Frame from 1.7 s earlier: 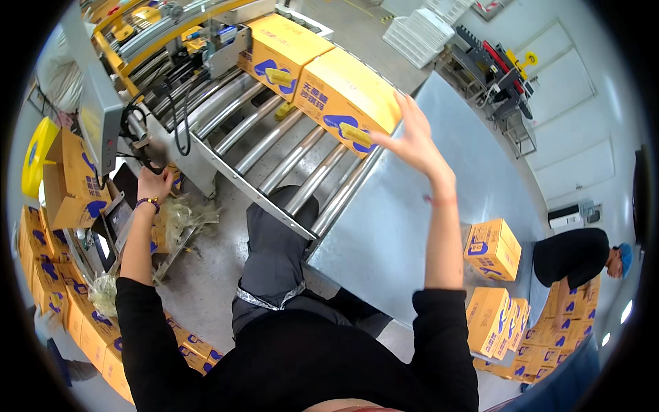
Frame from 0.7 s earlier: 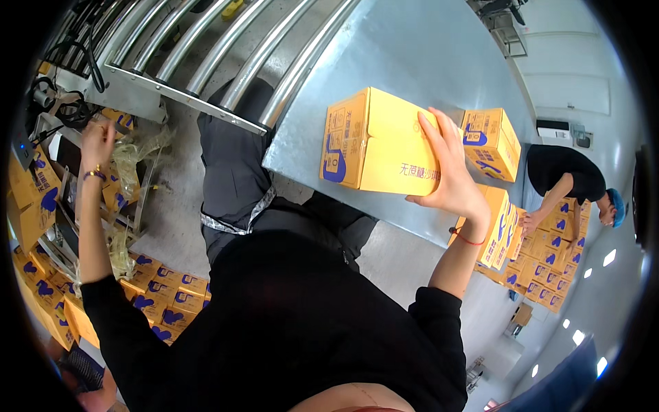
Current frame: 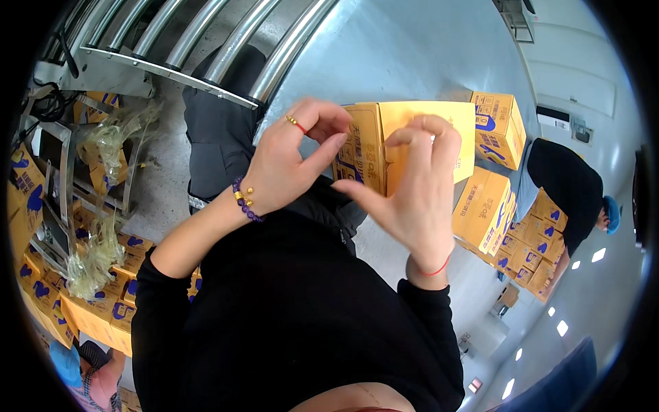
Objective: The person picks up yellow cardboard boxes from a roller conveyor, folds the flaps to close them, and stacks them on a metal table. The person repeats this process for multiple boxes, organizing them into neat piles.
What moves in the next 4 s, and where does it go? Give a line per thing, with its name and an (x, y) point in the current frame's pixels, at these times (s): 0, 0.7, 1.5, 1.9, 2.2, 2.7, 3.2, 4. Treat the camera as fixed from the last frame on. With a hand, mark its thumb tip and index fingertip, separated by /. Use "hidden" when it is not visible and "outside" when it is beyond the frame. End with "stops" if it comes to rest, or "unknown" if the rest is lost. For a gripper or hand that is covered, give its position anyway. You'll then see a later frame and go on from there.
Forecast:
yellow cardboard box: (405, 146) (394, 145) (401, 153) (393, 153) (394, 153) (395, 153) (395, 154) (438, 172)
left hand: (338, 136)/(345, 120) (364, 155)/(370, 137) (358, 149)/(362, 138) (345, 151)/(347, 144) (348, 152)/(354, 157) (351, 153)/(355, 161) (337, 140)/(342, 132) (379, 212)/(361, 188)
right hand: (361, 176)/(398, 134) (386, 162)/(401, 152) (408, 146)/(405, 140) (405, 146)/(404, 140) (404, 146)/(403, 140) (405, 148)/(402, 142) (406, 150)/(402, 143) (459, 172)/(478, 157)

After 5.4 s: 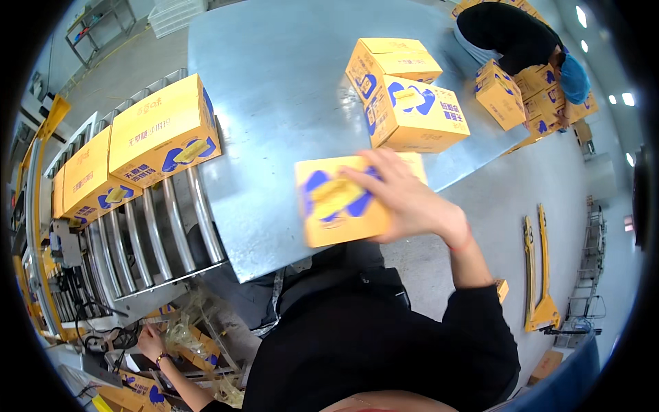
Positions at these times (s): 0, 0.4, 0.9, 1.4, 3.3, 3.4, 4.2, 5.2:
yellow cardboard box: (417, 115) (417, 115) (400, 41) hidden (450, 58) stops
yellow cardboard box: (357, 197) (405, 143) (385, 75) hidden (440, 66) stops
yellow cardboard box: (165, 129) (165, 129) (165, 129) (260, 117) (391, 97) (394, 97) (433, 69) (433, 69)
yellow cardboard box: (95, 177) (95, 177) (95, 177) (95, 177) (95, 177) (95, 177) (192, 206) (411, 81)
yellow cardboard box: (60, 193) (60, 193) (60, 193) (60, 193) (60, 193) (60, 193) (60, 193) (171, 180)
left hand: (145, 321)/(148, 327) (146, 322)/(148, 331) (153, 343)/(152, 348) (157, 317)/(161, 328) (151, 317)/(156, 326) (150, 317)/(155, 327) (151, 317)/(154, 327) (155, 314)/(156, 321)
right hand: (375, 229)/(348, 167) (411, 171)/(411, 116) (382, 69)/(405, 50) (278, 73)/(273, 49) (399, 87)/(422, 62) (401, 86)/(423, 64) (261, 193)/(226, 134) (232, 130)/(225, 92)

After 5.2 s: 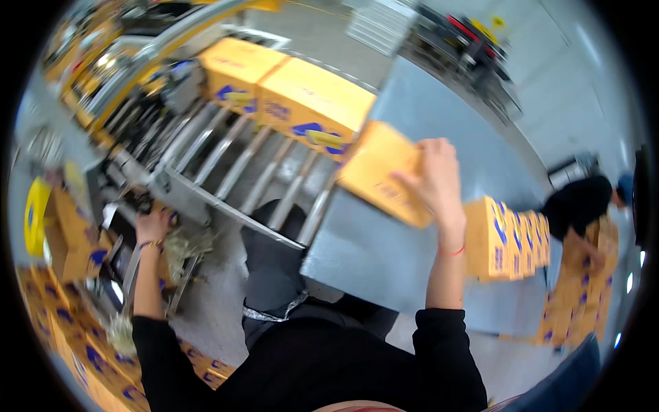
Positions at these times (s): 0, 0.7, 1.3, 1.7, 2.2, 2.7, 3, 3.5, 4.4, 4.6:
yellow cardboard box: (389, 173) (484, 247) (496, 242) stops
yellow cardboard box: (314, 106) (314, 106) (314, 106) (375, 201) (470, 224) (477, 224) stops
yellow cardboard box: (239, 74) (239, 74) (239, 74) (239, 74) (239, 74) (318, 107) (268, 138) (376, 204) (452, 146) (447, 126)
left hand: (169, 207)/(162, 212) (157, 203)/(150, 208) (155, 207)/(151, 213) (160, 204)/(157, 212) (158, 201)/(155, 208) (162, 199)/(159, 202) (143, 206)/(144, 208) (151, 193)/(144, 198) (159, 192)/(155, 199) (154, 195)/(151, 202)
right hand: (401, 173)/(419, 146) (468, 233)/(499, 231) (407, 120)/(416, 107) (366, 208)/(381, 157) (467, 211)/(493, 198) (338, 92)/(360, 80) (278, 195)/(287, 141) (377, 263)/(402, 216) (447, 138)/(449, 131) (373, 89)/(386, 78)

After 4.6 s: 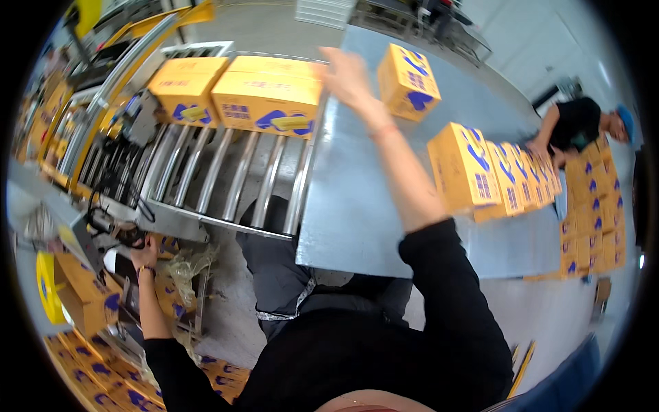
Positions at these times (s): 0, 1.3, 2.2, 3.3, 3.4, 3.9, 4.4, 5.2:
yellow cardboard box: (268, 96) (474, 175) (520, 177) (520, 177) (520, 177) (520, 177) hidden hidden
yellow cardboard box: (188, 91) (188, 91) (188, 91) (496, 182) (498, 183) (534, 200) stops
yellow cardboard box: hidden (237, 90) (237, 90) (237, 90) (237, 90) (309, 111) (385, 172) (514, 205)
left hand: (149, 230)/(148, 238) (295, 256)/(302, 252) (149, 236)/(149, 245) (144, 234)/(144, 242) (146, 233)/(145, 241) (149, 233)/(141, 233) (146, 233)/(141, 234) (155, 231)/(149, 234)
right hand: (319, 65)/(331, 52) (408, 163)/(437, 137) (435, 113)/(444, 94) (498, 182)/(521, 177) (484, 165)/(507, 153) (322, 88)/(337, 72) (389, 169)/(395, 128) (347, 79)/(346, 64)

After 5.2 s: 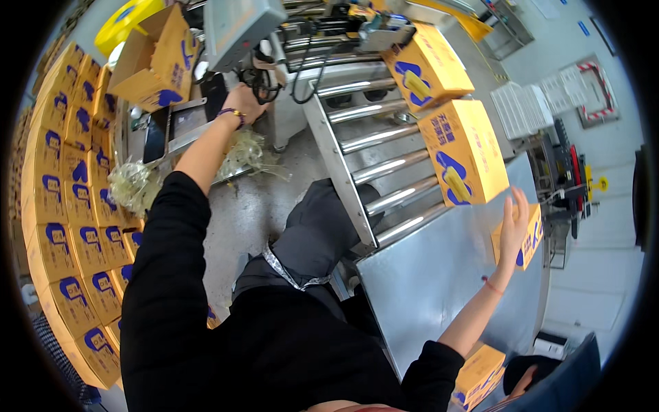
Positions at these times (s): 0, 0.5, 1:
yellow cardboard box: (463, 151) (442, 209) (475, 320)
left hand: (268, 99)/(259, 95) (273, 99)/(264, 99) (256, 90)/(251, 86)
right hand: (506, 200)/(514, 190) (440, 228)/(476, 199) (472, 327)/(494, 327)

